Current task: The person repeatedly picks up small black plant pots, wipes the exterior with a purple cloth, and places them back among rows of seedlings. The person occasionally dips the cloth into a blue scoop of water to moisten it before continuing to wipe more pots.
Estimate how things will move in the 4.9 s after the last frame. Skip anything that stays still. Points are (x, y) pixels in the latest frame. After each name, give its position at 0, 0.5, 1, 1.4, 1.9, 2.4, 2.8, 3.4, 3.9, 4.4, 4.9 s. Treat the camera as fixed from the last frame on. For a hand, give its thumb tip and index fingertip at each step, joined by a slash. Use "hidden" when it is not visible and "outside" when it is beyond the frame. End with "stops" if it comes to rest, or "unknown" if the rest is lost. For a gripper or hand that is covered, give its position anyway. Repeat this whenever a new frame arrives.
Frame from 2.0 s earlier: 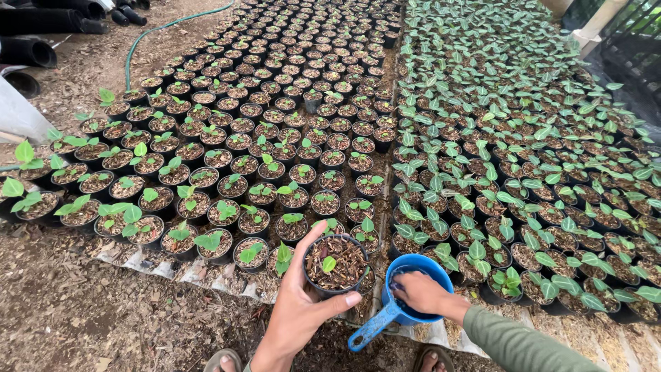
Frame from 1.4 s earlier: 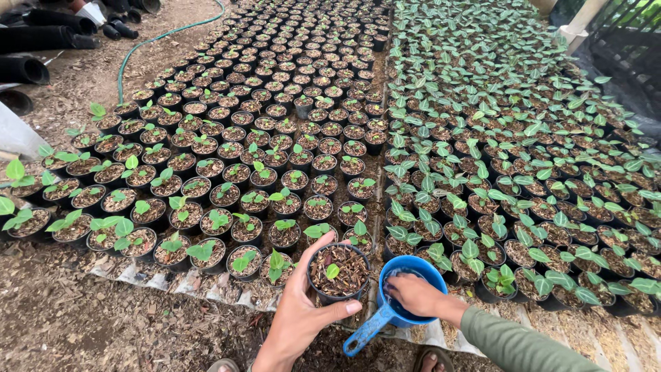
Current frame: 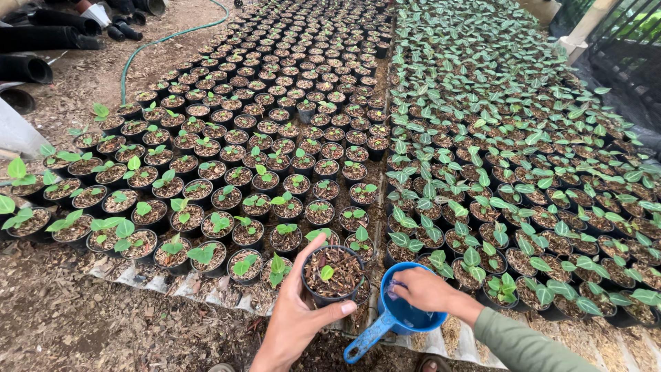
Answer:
small black pot with seedling: (333, 276) (330, 269) (319, 260) (319, 260) (312, 255) (314, 253) (308, 242) (312, 200) (310, 189) (314, 180) (310, 180)
purple cloth: (395, 290) (408, 289) (407, 270) (405, 277) (411, 289) (414, 285) (408, 245) (383, 195) (364, 189) (340, 217) (345, 225)
left hand: (354, 308)/(326, 235) (346, 297)/(319, 235) (335, 282)/(312, 223) (333, 281)/(312, 223) (324, 268)/(300, 218) (321, 275)/(302, 218) (313, 258)/(295, 207) (316, 218)/(296, 163) (306, 193)/(306, 158) (316, 194)/(310, 150) (305, 187)/(304, 147)
right hand: (393, 290)/(395, 288) (407, 301)/(404, 285) (415, 273)/(393, 258) (411, 277)/(395, 277) (422, 306)/(406, 282) (413, 301)/(406, 280) (406, 259)/(396, 249) (380, 215)/(384, 165) (359, 211)/(359, 172) (340, 232)/(332, 203) (345, 239)/(334, 211)

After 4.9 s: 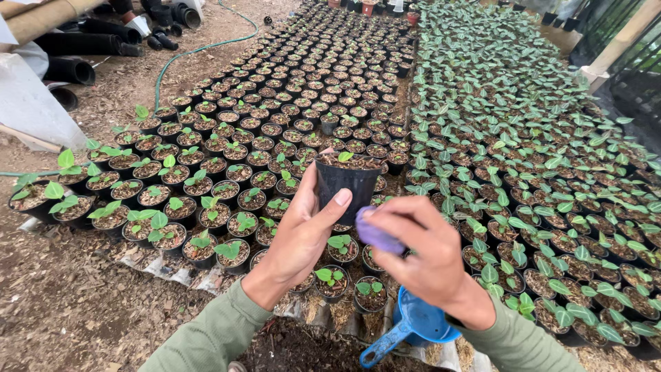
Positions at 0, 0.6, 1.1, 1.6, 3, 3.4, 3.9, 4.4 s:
small black pot with seedling: (348, 186) (353, 191) (369, 203) (368, 201) (366, 199) (376, 207) (373, 206) (358, 192)
purple cloth: (379, 230) (398, 214) (401, 231) (411, 218) (387, 246) (405, 231) (415, 221) (388, 253)
left hand: (345, 192)/(343, 156) (350, 198)/(349, 156) (374, 219)/(352, 163) (370, 212)/(361, 167) (360, 209)/(359, 181) (374, 219)/(366, 181) (372, 215)/(364, 187) (352, 198)/(348, 168)
right hand: (377, 244)/(371, 216) (392, 224)/(398, 196) (391, 234)/(399, 212) (401, 222)/(407, 200) (377, 258)/(372, 234) (391, 244)/(393, 215) (403, 227)/(409, 203) (383, 270)/(373, 244)

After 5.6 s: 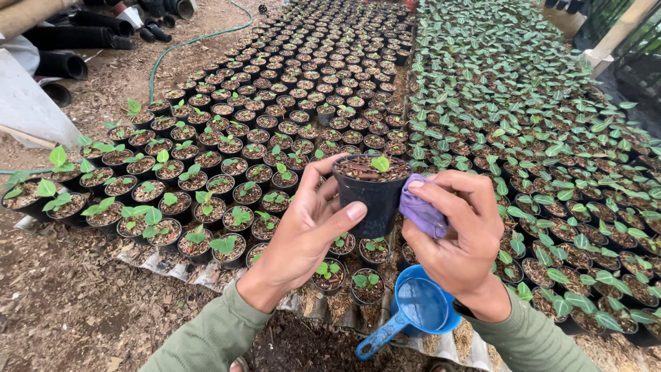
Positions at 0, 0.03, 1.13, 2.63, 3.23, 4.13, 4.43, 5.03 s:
small black pot with seedling: (371, 194) (372, 194) (362, 190) (344, 179) (348, 179) (361, 185) (365, 191) (358, 187)
purple cloth: (422, 207) (422, 207) (411, 203) (400, 226) (402, 233) (376, 247) (411, 213) (417, 223)
left hand: (359, 209)/(349, 157) (361, 209)/(349, 159) (358, 208)/(335, 159) (338, 192)/(319, 146) (345, 195)/(320, 144) (354, 207)/(332, 150) (359, 211)/(337, 158) (350, 200)/(330, 153)
right hand: (410, 211)/(418, 184) (410, 209)/(418, 184) (398, 210)/(401, 186) (390, 237)/(386, 210) (388, 242)/(391, 215) (368, 262)/(358, 232) (395, 217)/(400, 192) (405, 224)/(410, 196)

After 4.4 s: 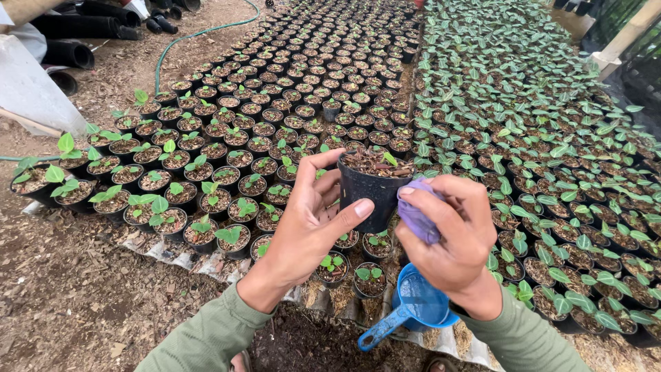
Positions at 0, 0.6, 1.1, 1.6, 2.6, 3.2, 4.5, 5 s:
small black pot with seedling: (373, 188) (366, 184) (368, 187) (371, 193) (372, 191) (368, 191) (354, 183) (356, 187)
purple cloth: (419, 211) (425, 221) (405, 224) (428, 197) (415, 212) (422, 191) (413, 200) (418, 195)
left hand: (367, 207)/(346, 154) (358, 197)/(339, 149) (352, 195)/(342, 153) (359, 207)/(352, 159) (371, 213)/(347, 169) (356, 205)/(344, 163) (346, 193)/(335, 158) (353, 203)/(343, 157)
right hand: (403, 215)/(409, 189) (412, 222)/(419, 193) (395, 237)/(394, 206) (414, 206)/(426, 179) (404, 215)/(410, 197) (413, 201)/(417, 173) (414, 220)/(414, 198) (419, 193)/(424, 168)

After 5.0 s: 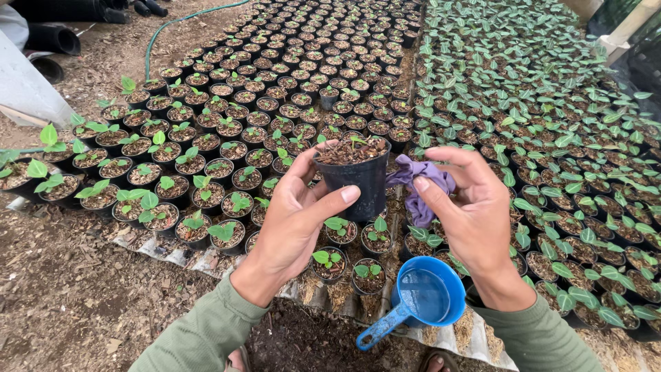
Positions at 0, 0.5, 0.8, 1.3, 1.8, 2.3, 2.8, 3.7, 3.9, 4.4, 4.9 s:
small black pot with seedling: (354, 178) (360, 179) (344, 165) (362, 181) (374, 186) (377, 194) (373, 193) (374, 188) (367, 182) (378, 194) (384, 199)
purple cloth: (419, 186) (401, 194) (375, 224) (433, 200) (425, 191) (434, 185) (424, 198) (422, 199) (393, 222) (413, 209) (439, 202)
left hand: (352, 195)/(341, 145) (365, 203)/(336, 145) (346, 180)/(321, 137) (364, 202)/(338, 145) (367, 202)/(357, 143) (374, 214)/(365, 159) (369, 210)/(360, 156) (365, 204)/(355, 149) (364, 195)/(353, 152) (375, 209)/(368, 163) (378, 215)/(374, 164)
right hand: (420, 183)/(427, 158) (400, 199)/(406, 178) (375, 234)/(379, 220) (432, 193)/(435, 189) (416, 201)/(449, 160) (422, 185)/(436, 175) (410, 197)/(424, 191) (410, 205)/(421, 194) (381, 236)/(385, 228) (395, 213)/(406, 205) (431, 187)/(441, 183)

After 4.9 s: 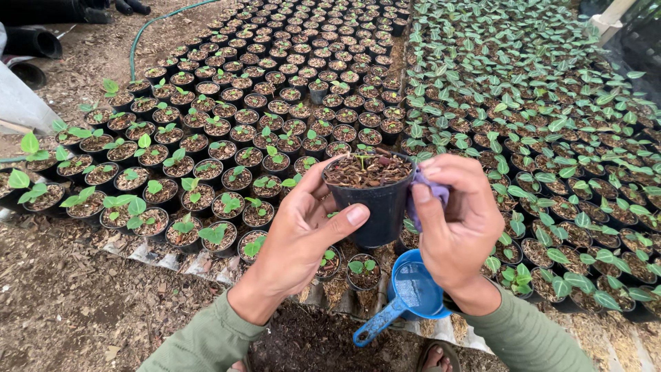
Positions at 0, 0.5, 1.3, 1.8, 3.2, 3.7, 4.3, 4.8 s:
small black pot with seedling: (370, 196) (365, 196) (340, 184) (364, 187) (356, 183) (348, 177) (339, 169) (341, 179)
purple cloth: (427, 196) (427, 195) (393, 220) (419, 196) (379, 205) (363, 192) (392, 198) (389, 194)
left hand: (363, 213)/(359, 161) (362, 217)/(349, 161) (326, 189)/(332, 160) (349, 214)/(346, 147) (363, 209)/(320, 148) (354, 200)/(310, 141) (337, 198)/(307, 128) (337, 191)/(309, 141)
right hand: (418, 182)/(427, 177) (417, 177)/(429, 165) (375, 226)/(377, 216) (411, 198)/(430, 173) (368, 202)/(372, 191) (360, 196)/(360, 184) (382, 193)/(388, 186) (377, 185)/(386, 178)

